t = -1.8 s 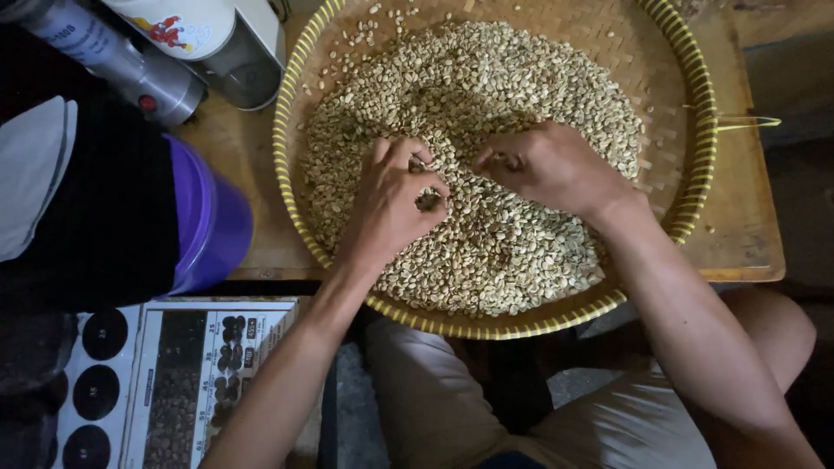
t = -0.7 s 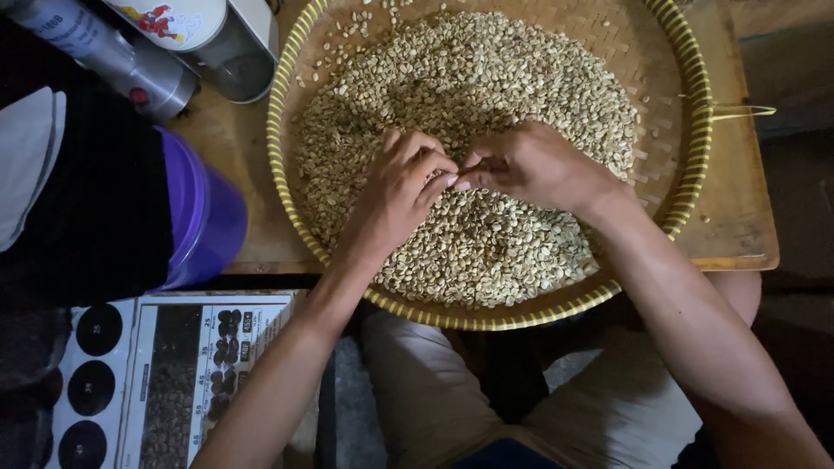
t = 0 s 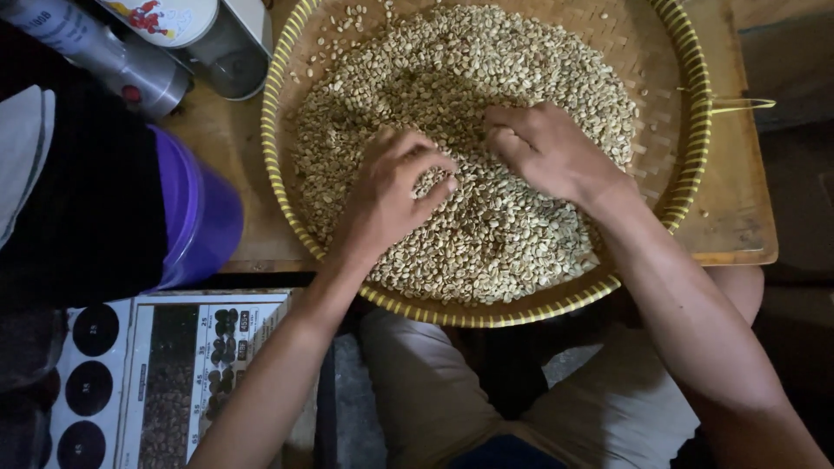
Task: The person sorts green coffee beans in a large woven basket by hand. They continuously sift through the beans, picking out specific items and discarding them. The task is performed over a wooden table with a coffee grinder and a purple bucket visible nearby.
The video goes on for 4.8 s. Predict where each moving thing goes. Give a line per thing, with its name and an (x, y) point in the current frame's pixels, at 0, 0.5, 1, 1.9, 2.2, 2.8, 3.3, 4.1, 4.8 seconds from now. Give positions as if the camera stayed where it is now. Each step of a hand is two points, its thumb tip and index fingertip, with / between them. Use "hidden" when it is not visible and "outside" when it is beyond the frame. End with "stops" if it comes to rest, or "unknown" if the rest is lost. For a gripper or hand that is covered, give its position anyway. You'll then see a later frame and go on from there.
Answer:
left hand: (445, 181)/(446, 169) (467, 237)/(468, 225) (472, 238)/(472, 223) (467, 237)/(470, 218) (468, 237)/(468, 222) (423, 159)/(423, 134) (423, 147)/(420, 118) (421, 140)/(411, 118) (430, 159)/(423, 117)
right hand: (501, 134)/(488, 135) (493, 130)/(501, 151) (491, 133)/(501, 153) (490, 138)/(501, 158) (489, 137)/(500, 155) (544, 61)/(564, 96) (517, 109)/(534, 116) (467, 62)/(498, 80) (466, 69)/(472, 68)

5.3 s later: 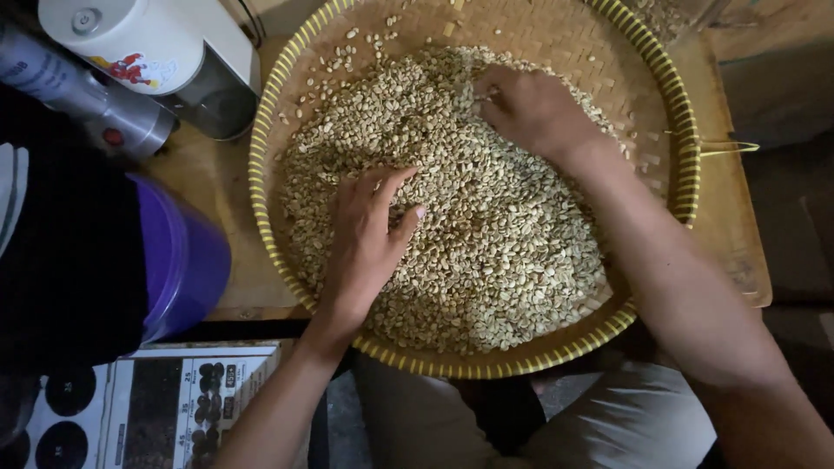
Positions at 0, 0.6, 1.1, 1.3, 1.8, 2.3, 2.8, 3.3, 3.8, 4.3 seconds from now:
left hand: (421, 211)/(413, 170) (392, 183)/(400, 158) (429, 206)/(429, 166) (435, 214)/(439, 197) (422, 206)/(421, 200) (424, 206)/(421, 201) (425, 209)/(421, 201) (451, 231)/(445, 219) (426, 212)/(416, 191) (437, 225)/(435, 208)
right hand: (486, 108)/(485, 99) (473, 125)/(458, 123) (461, 173)/(448, 156) (458, 182)/(441, 155) (454, 182)/(440, 155) (454, 186)/(440, 157) (448, 187)/(440, 164) (454, 114)/(448, 102) (458, 184)/(484, 180) (467, 199)/(456, 189)

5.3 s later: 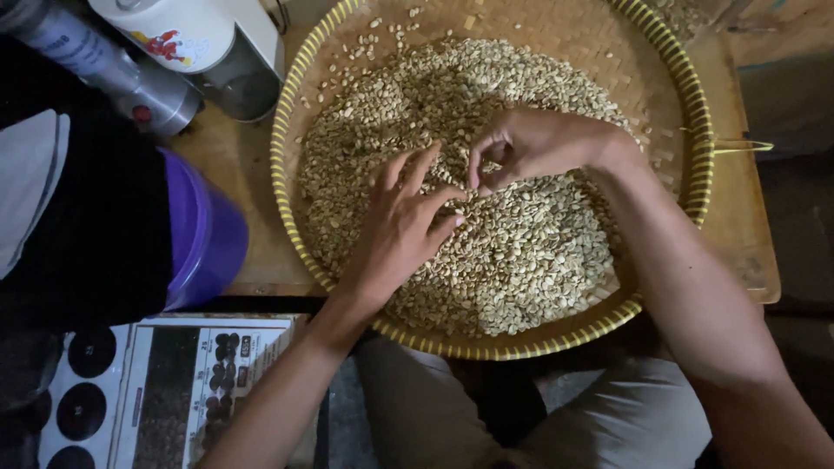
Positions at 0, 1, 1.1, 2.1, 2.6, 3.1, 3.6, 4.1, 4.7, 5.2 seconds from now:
left hand: (457, 217)/(459, 198) (450, 212)/(446, 202) (451, 211)/(447, 199) (443, 193)/(455, 173) (465, 234)/(477, 231) (438, 193)/(437, 186) (448, 197)/(442, 187) (451, 214)/(453, 201) (421, 195)/(430, 180) (416, 199)/(428, 169)
right hand: (483, 194)/(470, 168) (478, 215)/(469, 187) (475, 209)/(469, 193) (473, 141)/(478, 165) (475, 139)/(485, 164) (467, 176)/(480, 189) (459, 174)/(472, 195) (467, 154)/(476, 175) (466, 158)/(478, 174) (480, 148)/(509, 160)

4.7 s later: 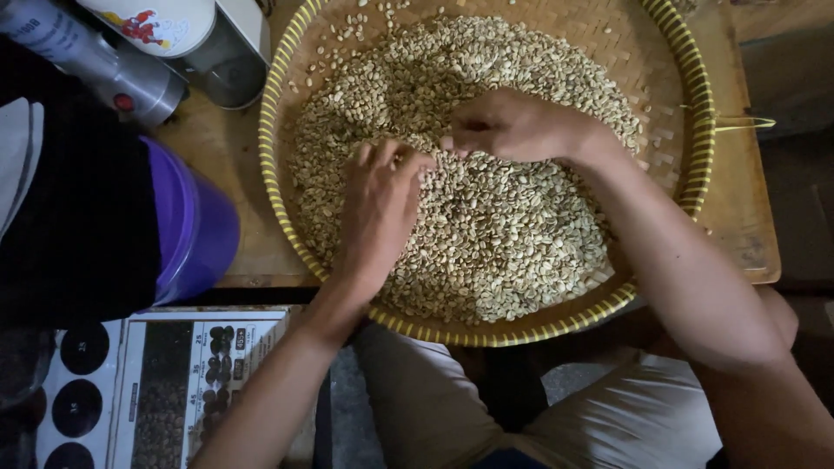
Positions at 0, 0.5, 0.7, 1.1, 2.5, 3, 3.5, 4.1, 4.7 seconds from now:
left hand: (414, 180)/(424, 164) (410, 184)/(421, 153) (462, 214)/(472, 180) (412, 176)/(423, 157) (423, 189)/(420, 179) (430, 199)/(427, 194) (434, 203)/(433, 195) (424, 172)/(423, 169) (442, 192)/(439, 183)
right hand: (459, 140)/(472, 157) (474, 129)/(503, 141) (483, 178)/(510, 155) (471, 130)/(512, 138) (466, 167)/(454, 167) (465, 178)/(447, 160) (463, 180)/(443, 154) (471, 161)/(448, 156) (462, 176)/(448, 152)

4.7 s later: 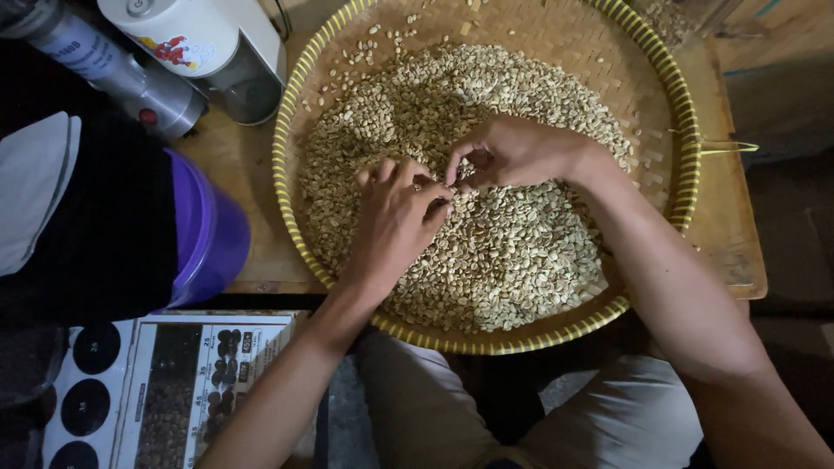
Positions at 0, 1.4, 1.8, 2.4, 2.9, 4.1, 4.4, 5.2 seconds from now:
left hand: (446, 207)/(443, 198) (427, 192)/(437, 184) (422, 186)/(432, 173) (428, 188)/(431, 179) (426, 187)/(427, 178) (427, 203)/(435, 195) (424, 202)/(437, 189) (426, 202)/(439, 190)
right hand: (465, 192)/(453, 169) (474, 175)/(456, 164) (472, 166)/(453, 163) (457, 183)/(443, 165) (453, 189)/(442, 169) (487, 147)/(467, 138) (486, 154)/(463, 141) (478, 170)/(465, 161)

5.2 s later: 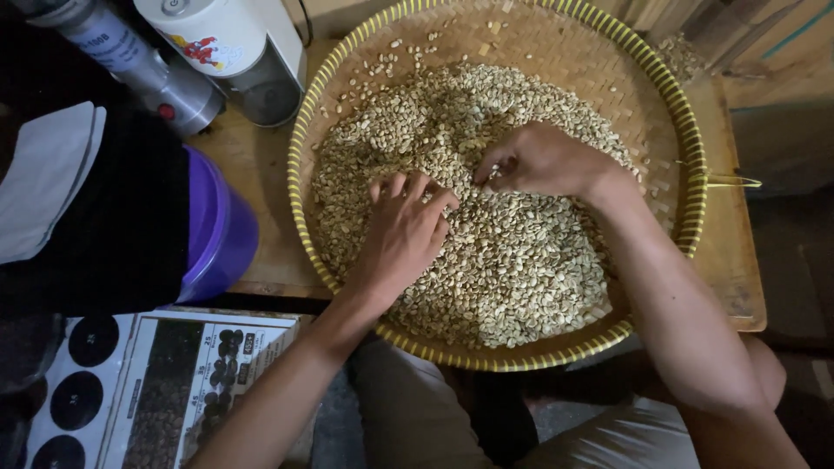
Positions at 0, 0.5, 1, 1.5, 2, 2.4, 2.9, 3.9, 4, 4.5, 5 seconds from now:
left hand: (438, 217)/(451, 205) (439, 217)/(452, 205) (439, 215)/(457, 191) (444, 214)/(461, 193) (446, 215)/(463, 191) (452, 216)/(465, 219) (445, 210)/(462, 198) (470, 226)/(481, 213) (484, 244)/(485, 220) (445, 205)/(459, 194) (475, 227)/(479, 216)
right hand: (492, 188)/(479, 178) (477, 193)/(469, 180) (481, 196)/(470, 176) (484, 219)/(466, 196) (483, 184)/(472, 178) (482, 147)/(501, 179) (488, 194)/(479, 185) (481, 148)/(483, 177) (478, 150)/(470, 172) (494, 231)/(496, 220) (490, 207)/(506, 203)

